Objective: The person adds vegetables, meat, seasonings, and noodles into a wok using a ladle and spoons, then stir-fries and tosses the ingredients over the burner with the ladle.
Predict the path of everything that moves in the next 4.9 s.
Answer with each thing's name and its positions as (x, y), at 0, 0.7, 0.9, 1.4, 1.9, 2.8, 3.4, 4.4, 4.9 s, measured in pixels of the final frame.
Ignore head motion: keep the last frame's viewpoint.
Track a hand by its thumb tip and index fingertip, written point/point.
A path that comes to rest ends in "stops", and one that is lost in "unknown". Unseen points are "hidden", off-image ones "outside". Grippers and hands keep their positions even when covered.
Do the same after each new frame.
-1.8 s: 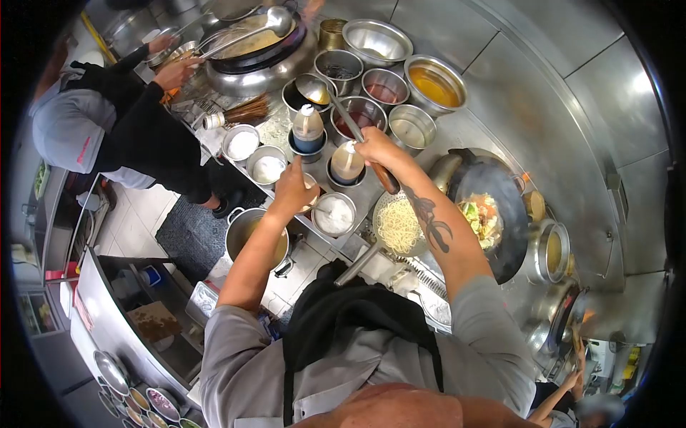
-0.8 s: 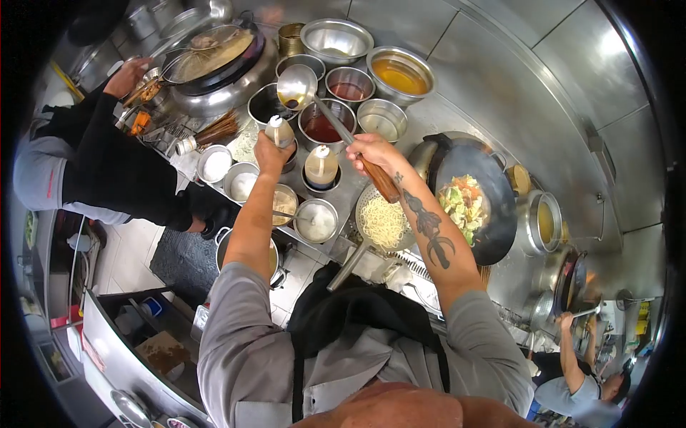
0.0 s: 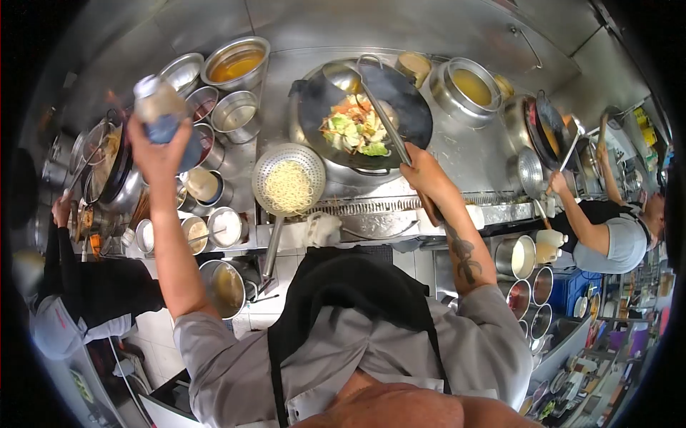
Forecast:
long steel ladle with wooden handle: (377, 112) (428, 132) (428, 129) (417, 124) (483, 151) (383, 140) (413, 145) (432, 136) (386, 141)
dark sauce squeeze bottle: (165, 120) (305, 116) (308, 110) (268, 111) (134, 189) (171, 189) stops
left hand: (185, 119)/(150, 106) (321, 107)/(327, 90) (324, 107)/(330, 87) (276, 103)/(248, 92) (139, 179)/(115, 187) (294, 186)/(289, 173) (403, 174)/(397, 175) (398, 173)/(393, 174) (397, 172)/(393, 172)
right hand: (405, 166)/(404, 154) (445, 191)/(439, 183) (447, 188)/(439, 182) (436, 166)/(431, 162) (479, 206)/(483, 194) (400, 175)/(400, 178) (443, 184)/(436, 170) (450, 181)/(451, 171) (429, 177)/(425, 165)

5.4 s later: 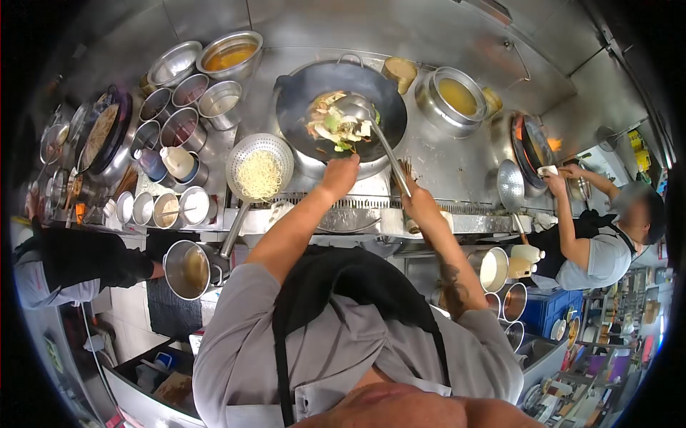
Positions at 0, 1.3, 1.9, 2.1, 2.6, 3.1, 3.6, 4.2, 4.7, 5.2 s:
long steel ladle with wooden handle: (384, 144) (383, 120) (409, 135) (421, 154) (386, 140) (403, 143) (434, 174) hidden hidden hidden
perforated steel strainer: (258, 172) (246, 157) (323, 94) (320, 92) (290, 79) (250, 169) (257, 168) stops
portion of yellow noodles: (258, 174) (247, 158) (327, 107) (335, 116) stops
left hand: (359, 167)/(354, 165) (243, 227)/(245, 218) (316, 148)/(312, 147) (306, 142)/(300, 134) (279, 151)/(270, 141) (245, 229)/(249, 222) (227, 263)/(236, 263) outside outside outside
right hand: (404, 195)/(405, 183) (400, 203)/(392, 186) (413, 195)/(407, 179) (420, 198)/(415, 190) (394, 191)/(392, 175) (409, 200)/(414, 184) (434, 215)/(440, 203) (376, 221)/(380, 219) (308, 297)/(299, 287) (295, 311)/(286, 300)

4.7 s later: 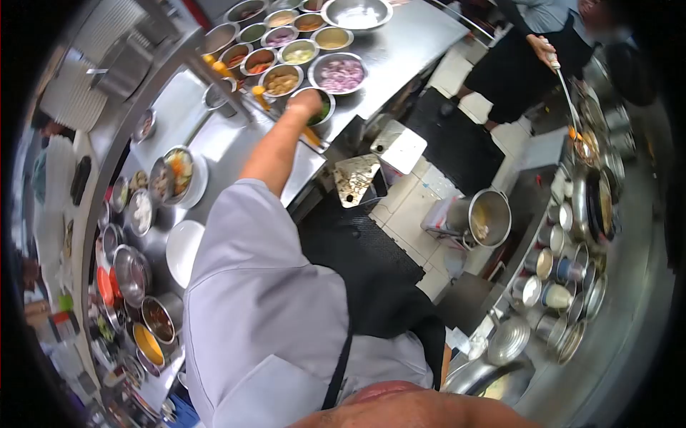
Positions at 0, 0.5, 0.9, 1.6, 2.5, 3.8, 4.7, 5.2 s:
black wok: (502, 383) (502, 383) (502, 383) (502, 383) (502, 383) (491, 401) stops
bunch of cut green scallions: hidden hidden (298, 93) (461, 214) (500, 407) (487, 404) stops
left hand: (318, 108)/(313, 103) (305, 91)/(301, 89) (303, 87)/(301, 86) (479, 219)/(477, 216) (506, 417)/(506, 414) (468, 412)/(471, 409) (490, 386)/(500, 386) (464, 329)/(478, 329)
right hand: (431, 343)/(439, 338) (436, 337)/(445, 331) (437, 350)/(445, 345) (416, 377)/(424, 374) (380, 410)/(379, 411) (388, 420)/(388, 423) outside outside

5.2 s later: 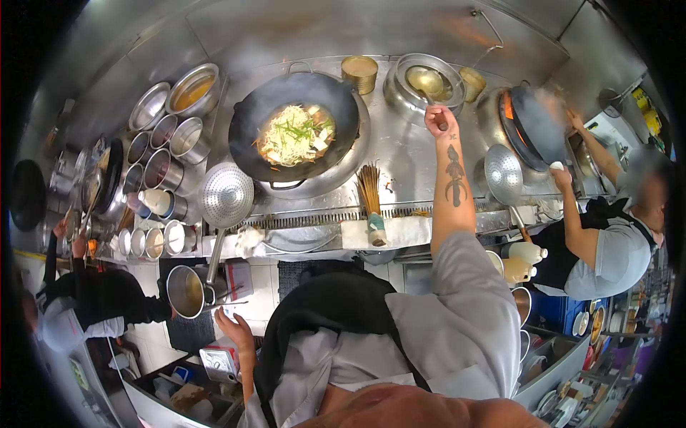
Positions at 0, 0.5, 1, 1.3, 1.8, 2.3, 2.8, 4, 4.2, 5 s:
long steel ladle with wooden handle: (429, 98) (446, 127) (458, 107) (436, 103) (441, 134) (467, 166) (450, 100) (422, 44) (435, 46) (387, 128)
crumpled white cloth: (249, 240) (249, 240) (249, 240) (249, 240) (254, 235) (249, 230) (231, 283) (225, 326) (223, 312) (288, 187)
left hand: (233, 313)/(220, 304) (232, 283)/(214, 271) (251, 286)/(235, 271) (244, 309)/(224, 299) (259, 249)/(239, 226) (246, 242)/(238, 225) (236, 284)/(231, 271) (213, 325)/(222, 310) (199, 309)/(219, 292) (269, 173)/(285, 177)
right hand: (433, 107)/(431, 107) (448, 153)/(447, 155) (451, 131)/(453, 134) (443, 110)/(445, 112) (461, 152)/(452, 152) (468, 205)/(467, 206) (446, 113)/(446, 119) (422, 55)/(425, 57) (430, 79)/(437, 73) (398, 185)/(400, 181)

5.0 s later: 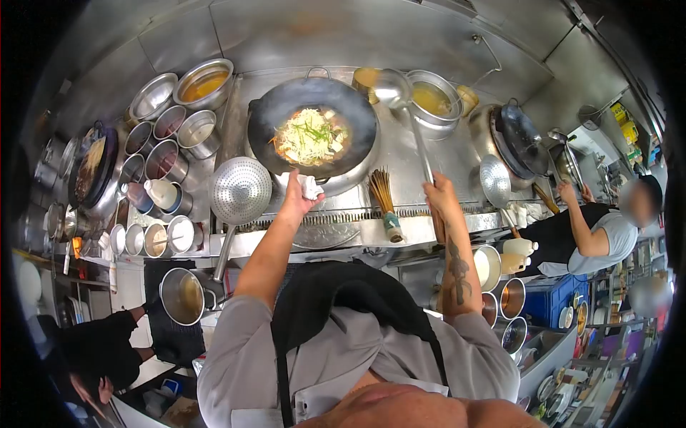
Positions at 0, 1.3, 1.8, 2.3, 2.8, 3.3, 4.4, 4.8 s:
long steel ladle with wooden handle: (416, 134) (352, 163) (358, 166) (365, 139) (348, 143) (342, 148) (351, 160) (352, 182)
black wok: (312, 128) (316, 136) (316, 132) (313, 130) (313, 128) (312, 129) (313, 143) (313, 144)
portion of yellow noodles: (308, 137) (316, 134) (311, 135) (308, 138) (307, 137) (307, 138) (311, 155) (313, 140)
left hand: (297, 169)/(311, 174) (316, 186)/(318, 188) (311, 178)/(311, 179) (309, 176)/(310, 177) (308, 175)/(309, 176) (288, 180)/(304, 186) (313, 184)/(314, 184) (310, 186)/(313, 188)
right hand: (425, 183)/(426, 180) (401, 195)/(392, 179) (416, 194)/(406, 182) (409, 180)/(404, 170) (386, 183)/(384, 169) (382, 185)/(379, 176) (404, 198)/(398, 187) (411, 210)/(398, 193)

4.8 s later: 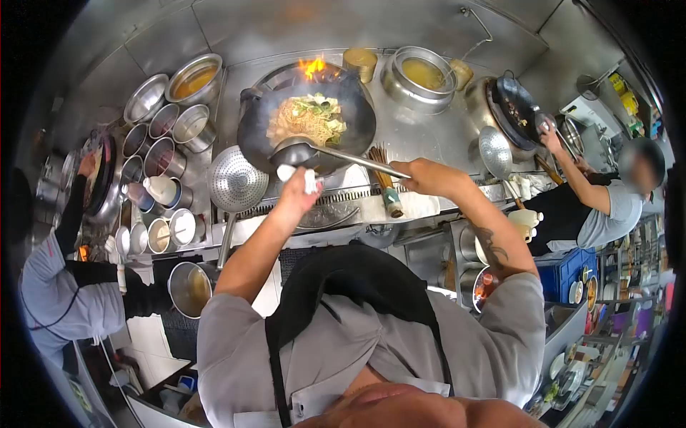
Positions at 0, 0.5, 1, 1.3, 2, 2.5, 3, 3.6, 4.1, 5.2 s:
long steel ladle with wooden handle: (343, 156) (348, 121) (377, 111) (345, 100) (321, 130) (344, 137) (337, 154) (343, 134) (340, 150) (366, 128)
black wok: (307, 126) (308, 136) (301, 111) (300, 110) (299, 109) (301, 112) (304, 130) (305, 117) (304, 131) (304, 111)
portion of yellow noodles: (303, 121) (301, 102) (297, 118) (298, 115) (293, 105) (294, 113) (296, 120) (307, 115) stops
crumpled white cloth: (301, 178) (305, 206) (295, 165) (296, 165) (295, 166) (297, 163) (304, 181) (296, 168) (303, 179) (298, 164)
left hand: (304, 166)/(307, 168) (310, 197)/(310, 197) (302, 156)/(302, 156) (302, 156)/(304, 157) (294, 152)/(301, 156) (302, 155)/(304, 154) (308, 167)/(310, 168) (300, 160)/(303, 162) (304, 166)/(307, 168) (303, 155)/(304, 156)
right hand: (405, 181)/(390, 164) (395, 149)/(389, 137) (417, 139)/(413, 127) (362, 129)/(364, 123) (365, 155)/(360, 141) (389, 162)/(383, 152) (402, 178)/(391, 161) (399, 155)/(391, 144) (401, 172)/(384, 162) (396, 169)/(395, 158)

